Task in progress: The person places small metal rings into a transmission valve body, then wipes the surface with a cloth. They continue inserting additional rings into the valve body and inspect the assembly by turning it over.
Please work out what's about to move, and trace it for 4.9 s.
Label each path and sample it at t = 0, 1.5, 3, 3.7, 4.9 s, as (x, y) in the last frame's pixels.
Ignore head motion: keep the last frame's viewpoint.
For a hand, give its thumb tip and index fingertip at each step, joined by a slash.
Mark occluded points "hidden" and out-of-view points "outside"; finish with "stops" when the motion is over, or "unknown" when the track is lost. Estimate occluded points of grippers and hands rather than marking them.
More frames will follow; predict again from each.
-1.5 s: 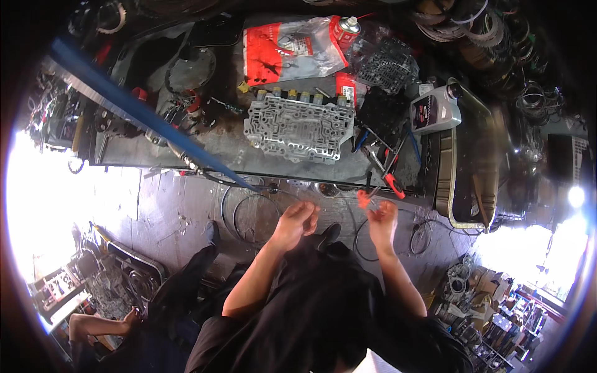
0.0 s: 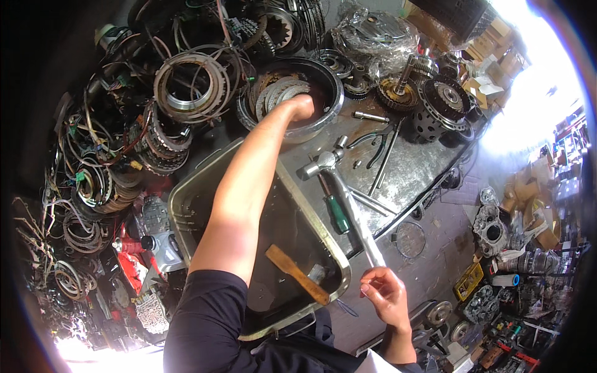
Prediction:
handful of small metal valve parts: hidden hidden (139, 300) (155, 303) (156, 308)
small metal valve piece: (365, 290) (386, 273) (141, 302) (161, 295) (169, 295)
left hand: (304, 114)/(313, 115) (322, 88)/(321, 88) (137, 297)/(145, 299) (149, 300)/(158, 301) (157, 309)/(153, 302)
right hand: (362, 288)/(366, 281) (375, 277)/(376, 269) (143, 304)/(137, 298) (163, 300)/(161, 294) (170, 295)/(168, 293)

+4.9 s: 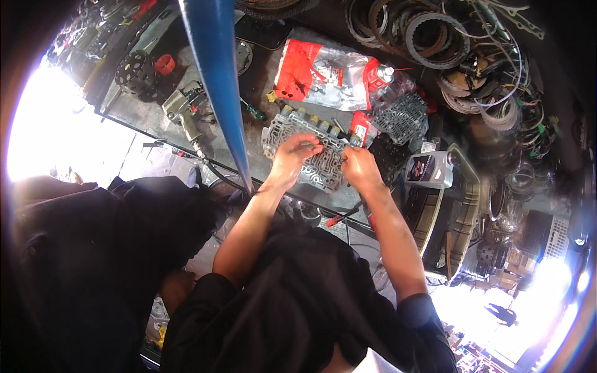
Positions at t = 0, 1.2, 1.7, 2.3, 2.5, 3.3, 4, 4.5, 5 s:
handful of small metal valve parts: (307, 145) (299, 144) (292, 153) (285, 153) hidden hidden hidden hidden hidden
left hand: (311, 148)/(314, 138) (294, 140)/(293, 135) (290, 154)/(293, 149) (279, 148)/(283, 143) stops
right hand: (346, 161)/(346, 156) (298, 151)/(296, 140) (302, 156)/(299, 146) (301, 170)/(299, 162) (301, 172)/(298, 166) (304, 168)/(303, 163) stops

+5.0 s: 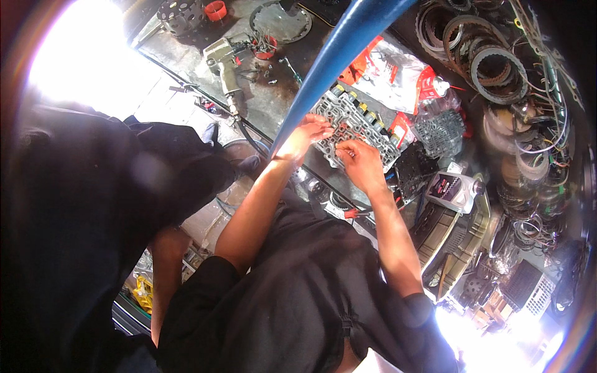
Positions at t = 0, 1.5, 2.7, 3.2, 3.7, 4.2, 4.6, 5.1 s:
left hand: (317, 124)/(323, 121) (343, 100)/(343, 98) (342, 99)/(342, 95) (344, 101)/(341, 98) (343, 99)/(343, 99) (341, 98)/(341, 97) stops
right hand: (341, 152)/(340, 150) (342, 164)/(354, 141) (338, 155)/(340, 149) (338, 154)/(342, 150) (339, 152)/(345, 149) (357, 148)/(359, 141) (348, 155)/(352, 147) (341, 155)/(343, 148)

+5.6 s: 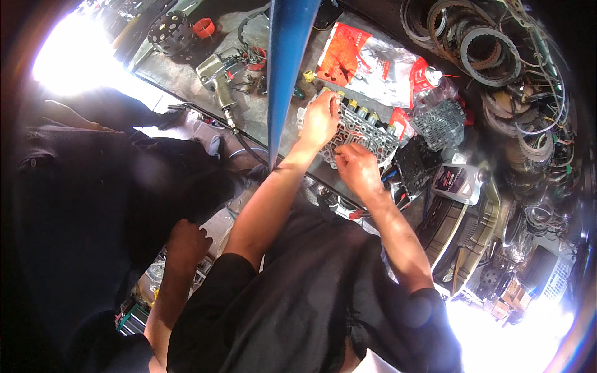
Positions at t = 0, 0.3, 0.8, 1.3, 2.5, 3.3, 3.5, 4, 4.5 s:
handful of small metal valve parts: (334, 104) (332, 102) hidden hidden (297, 133) (308, 143) (320, 152) (321, 156) (318, 160)
left hand: (337, 99)/(336, 96) (337, 98)/(334, 95) (334, 98)/(332, 98) (329, 97)/(328, 96) (296, 123)/(297, 119) (313, 149)/(311, 137) (317, 161)/(318, 143) (318, 162)/(318, 151) (323, 161)/(325, 151)
right hand: (339, 157)/(340, 155) (340, 156)/(341, 155) (335, 158)/(335, 150) (330, 156)/(333, 146) (373, 174)/(384, 157) (356, 167)/(360, 157) (329, 165)/(332, 152) (327, 163)/(330, 154) (329, 159)/(332, 152)

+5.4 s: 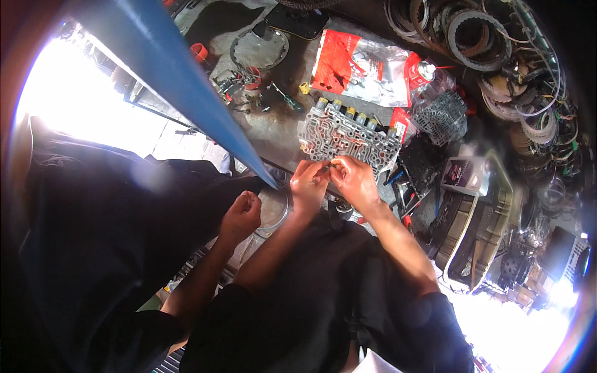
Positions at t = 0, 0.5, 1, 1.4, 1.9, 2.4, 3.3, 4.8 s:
right hand: (333, 169)/(335, 163) (332, 167)/(333, 163) (333, 166)/(332, 162) (333, 166)/(333, 162) (335, 166)/(332, 158) (353, 166)/(352, 157) (340, 166)/(346, 162) (492, 183)/(488, 173)

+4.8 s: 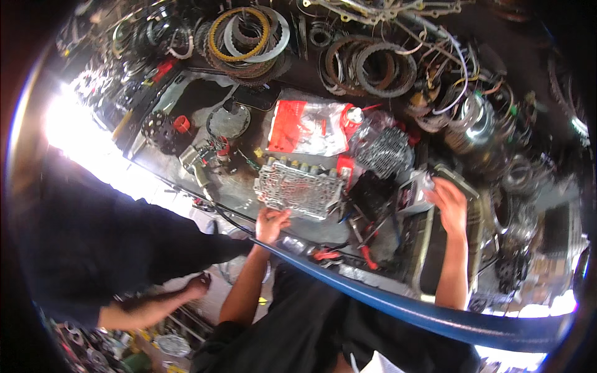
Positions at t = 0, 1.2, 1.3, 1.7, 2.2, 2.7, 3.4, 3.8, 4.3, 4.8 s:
orange air blow gun: (326, 255) (326, 255) (326, 255) (326, 255) hidden hidden (326, 249) (305, 275) (286, 281) (286, 279)
handful of small metal valve parts: hidden hidden hidden hidden hidden (323, 254) (275, 254) (277, 246) (271, 251) (259, 255)
left hand: (287, 211)/(280, 210) (288, 237)/(274, 231) (289, 233)/(275, 226) (283, 232)/(264, 226) (355, 252)/(357, 245) (330, 254)/(340, 253) (270, 243)/(276, 243) (270, 240)/(276, 241) (267, 241)/(271, 244) (259, 249)/(263, 252)
right hand: (439, 190)/(434, 184) (445, 226)/(444, 222) (442, 228)/(440, 223) (471, 220)/(471, 215) (466, 241)/(466, 237) (335, 263)/(336, 255) (326, 250)/(339, 235) (305, 284)/(314, 274) (291, 291)/(302, 283) (287, 288)/(297, 279)

